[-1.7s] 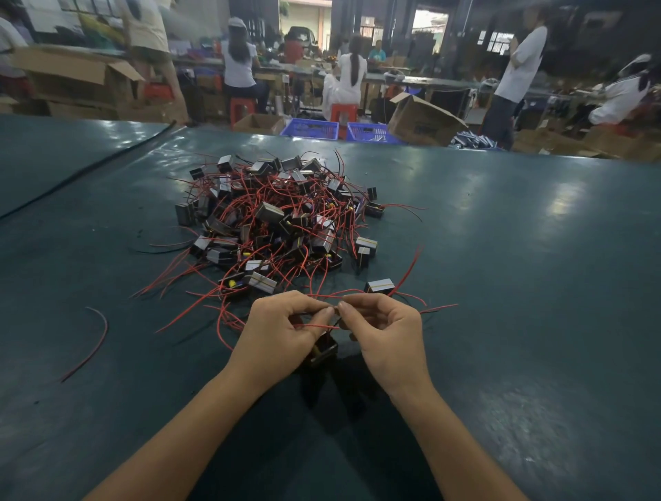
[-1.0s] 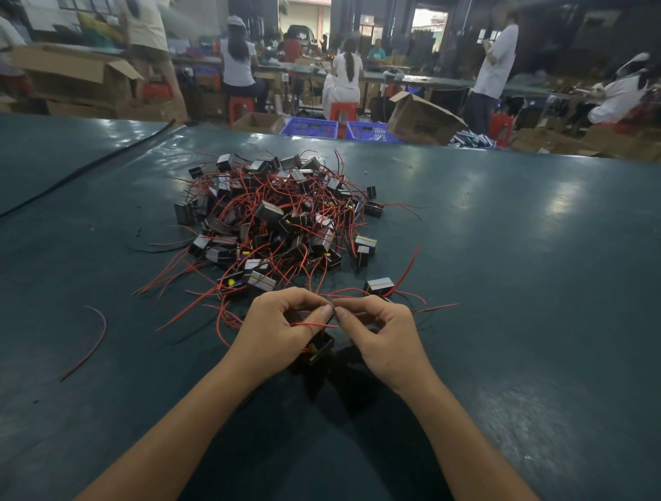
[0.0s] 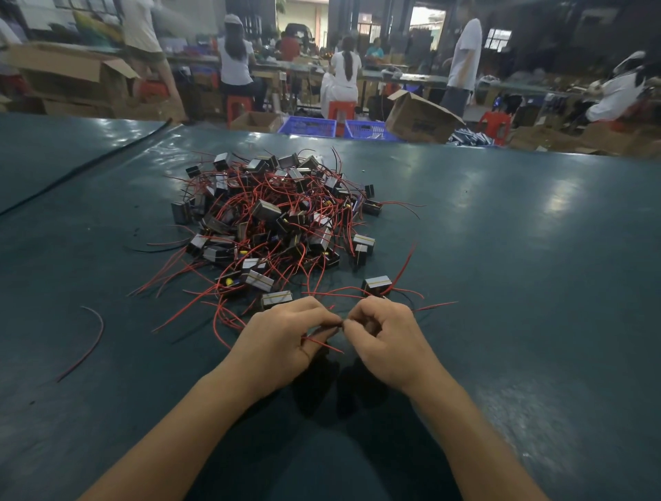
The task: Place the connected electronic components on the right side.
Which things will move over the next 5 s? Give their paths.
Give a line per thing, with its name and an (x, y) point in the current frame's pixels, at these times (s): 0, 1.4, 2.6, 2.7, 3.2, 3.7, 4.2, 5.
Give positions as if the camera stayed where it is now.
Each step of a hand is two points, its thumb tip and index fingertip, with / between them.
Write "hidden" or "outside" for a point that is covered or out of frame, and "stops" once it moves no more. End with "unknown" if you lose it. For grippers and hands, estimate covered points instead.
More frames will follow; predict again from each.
left hand: (334, 329)/(343, 320) (340, 325)/(340, 320) (332, 319)/(335, 315) (331, 320)/(334, 316) (331, 315)/(334, 313) (334, 319)/(337, 314) (326, 311)/(331, 306) (329, 316)/(337, 313)
right hand: (344, 321)/(351, 336) (341, 319)/(344, 331) (336, 313)/(338, 326) (337, 317)/(340, 331) (329, 318)/(339, 321) (336, 317)/(345, 327) (333, 305)/(334, 306) (335, 317)/(330, 312)

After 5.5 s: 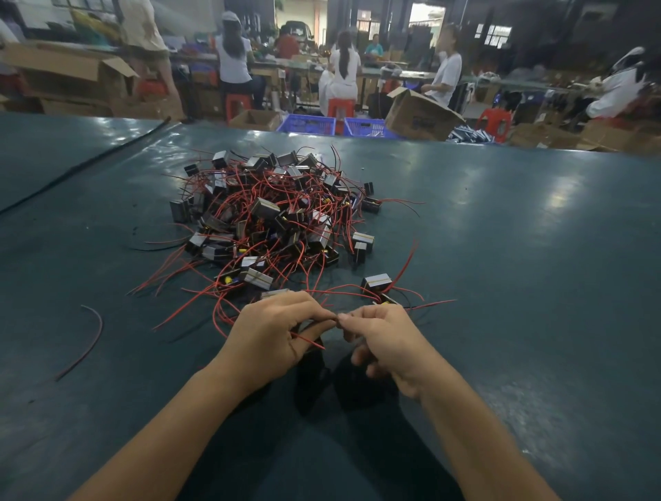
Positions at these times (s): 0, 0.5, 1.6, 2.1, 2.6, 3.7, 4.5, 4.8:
left hand: (333, 322)/(333, 317) (339, 332)/(342, 319) (321, 314)/(318, 311) (320, 319)/(320, 306) (323, 295)/(325, 309) (328, 304)/(331, 315) (339, 327)/(339, 328) (337, 325)/(338, 325)
right hand: (336, 314)/(338, 330) (331, 303)/(327, 312) (347, 308)/(348, 314) (334, 306)/(334, 308) (325, 317)/(322, 311) (333, 309)/(335, 305) (337, 306)/(339, 298) (337, 304)/(331, 284)

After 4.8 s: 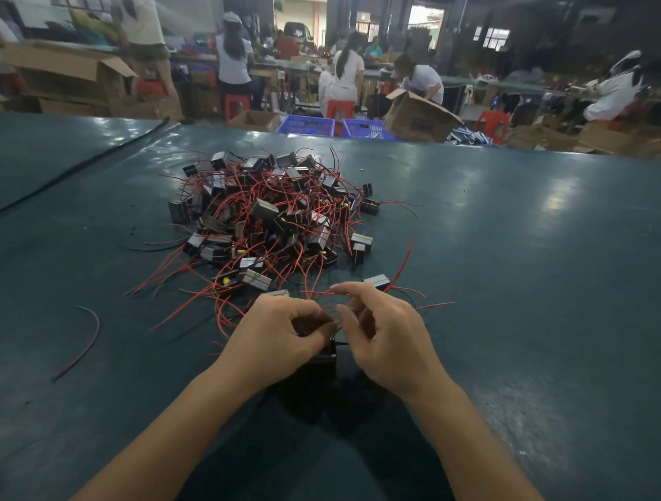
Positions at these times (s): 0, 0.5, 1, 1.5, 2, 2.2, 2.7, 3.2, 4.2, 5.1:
black electronic component with red and black wires: (324, 353) (324, 356) (317, 357) (316, 346) (316, 353) (317, 347) (315, 352) stops
left hand: (336, 326)/(337, 326) (340, 330)/(343, 329) (337, 325)/(338, 325) (333, 316)/(335, 316) (338, 324)/(340, 321) (330, 310)/(338, 310) (328, 306)/(337, 308) (319, 306)/(330, 302) (333, 319)/(339, 321) (329, 312)/(333, 321)
right hand: (337, 305)/(331, 285) (331, 310)/(329, 309) (338, 302)/(344, 323) (339, 302)/(341, 318) (337, 305)/(342, 328) (337, 300)/(339, 319) (333, 307)/(336, 318) (336, 304)/(337, 315) (331, 305)/(330, 313) (331, 311)/(332, 302)

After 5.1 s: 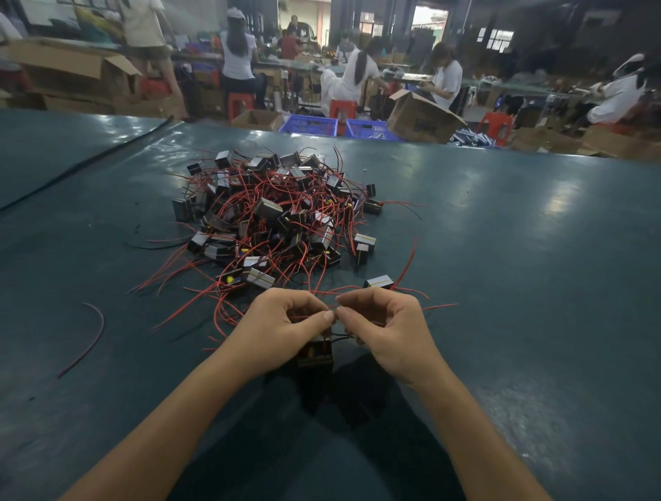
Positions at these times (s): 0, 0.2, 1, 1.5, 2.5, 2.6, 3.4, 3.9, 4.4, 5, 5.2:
left hand: (332, 312)/(337, 322) (332, 314)/(336, 323) (334, 318)/(338, 324) (329, 308)/(336, 318) (333, 319)/(333, 328) (334, 320)/(333, 327) (336, 315)/(336, 321) (338, 324)/(339, 321) (334, 312)/(340, 318) (336, 327)/(332, 329) (339, 331)/(327, 337)
right hand: (335, 312)/(336, 302) (335, 312)/(333, 304) (334, 312)/(336, 329) (333, 314)/(330, 313) (333, 321)/(330, 321) (333, 321)/(331, 320) (336, 314)/(332, 320) (339, 319)/(341, 332) (334, 314)/(334, 317) (334, 311)/(338, 329) (335, 315)/(345, 338)

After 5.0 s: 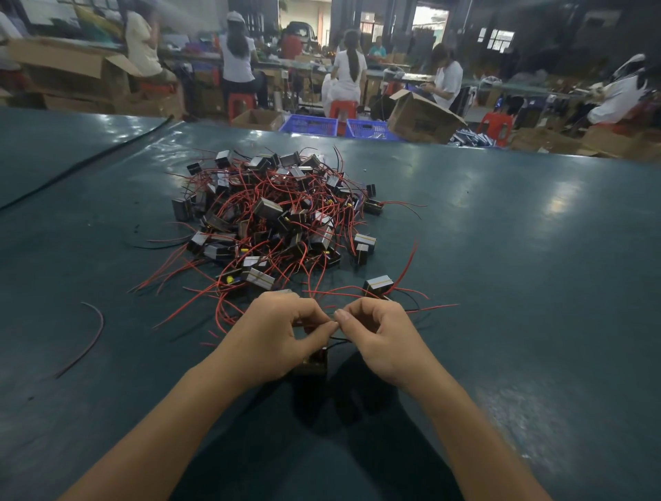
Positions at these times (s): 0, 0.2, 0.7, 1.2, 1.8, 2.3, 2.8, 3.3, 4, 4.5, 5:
black electronic component with red and black wires: (313, 362) (313, 365) (323, 356) (316, 354) (314, 357) (320, 352) (321, 346) (315, 354) (317, 355) (319, 361) (322, 354)
left hand: (335, 327)/(330, 329) (338, 331)/(326, 337) (341, 328)/(341, 327) (333, 314)/(337, 320) (336, 328)/(333, 329) (336, 316)/(340, 318) (331, 309)/(339, 311) (334, 315)/(339, 314) (334, 316)/(338, 321) (339, 328)/(341, 326) (336, 320)/(339, 317)
right hand: (333, 311)/(337, 329) (334, 315)/(344, 338) (344, 312)/(350, 333) (339, 312)/(336, 312) (339, 319)/(344, 327) (345, 311)/(348, 325) (343, 305)/(348, 318) (341, 316)/(335, 308) (338, 321)/(333, 316) (338, 316)/(345, 332) (338, 308)/(339, 310)

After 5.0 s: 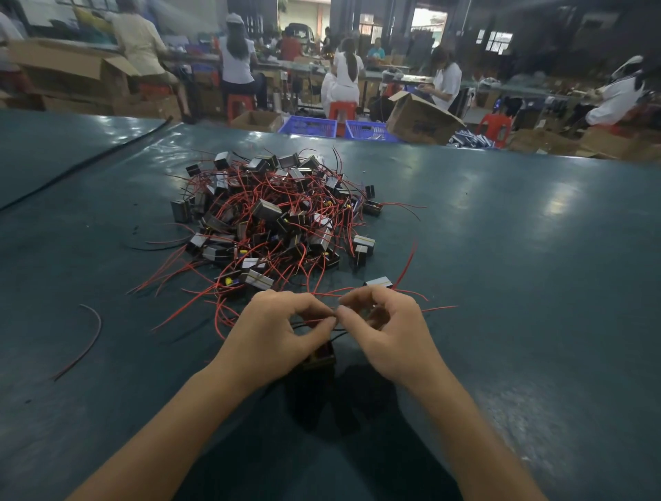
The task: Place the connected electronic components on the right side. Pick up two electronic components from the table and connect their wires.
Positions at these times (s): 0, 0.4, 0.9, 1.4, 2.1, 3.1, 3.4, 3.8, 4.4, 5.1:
black electronic component with red and black wires: (320, 356) (320, 359) (350, 328) (429, 302) (434, 302) (506, 281) stops
black electronic component with red and black wires: hidden hidden (303, 336) (394, 310) hidden (487, 289) stops
black electronic component with red and black wires: hidden hidden (283, 302) (283, 302) (283, 302) (283, 302) (295, 305) (325, 324) (340, 288) (367, 290)
wired pair of black electronic components: (378, 283) (378, 283) (378, 283) (418, 287) (422, 285) (461, 261) stops
left hand: (334, 322)/(338, 319) (332, 321)/(337, 320) (308, 278)/(311, 280) (311, 287)/(309, 302) (314, 292)/(309, 307) (265, 307)/(265, 283) (264, 300)/(262, 291) (289, 320)/(302, 296) (320, 296)/(324, 281) (330, 300)/(336, 288)
right hand: (336, 310)/(337, 312) (339, 315)/(338, 320) (375, 284)/(373, 297) (474, 274)/(468, 283) (366, 301)/(362, 303) (330, 269)/(335, 260) (308, 311)/(311, 295) (342, 319)/(335, 303) (344, 285)/(368, 259) (360, 286)/(363, 289)

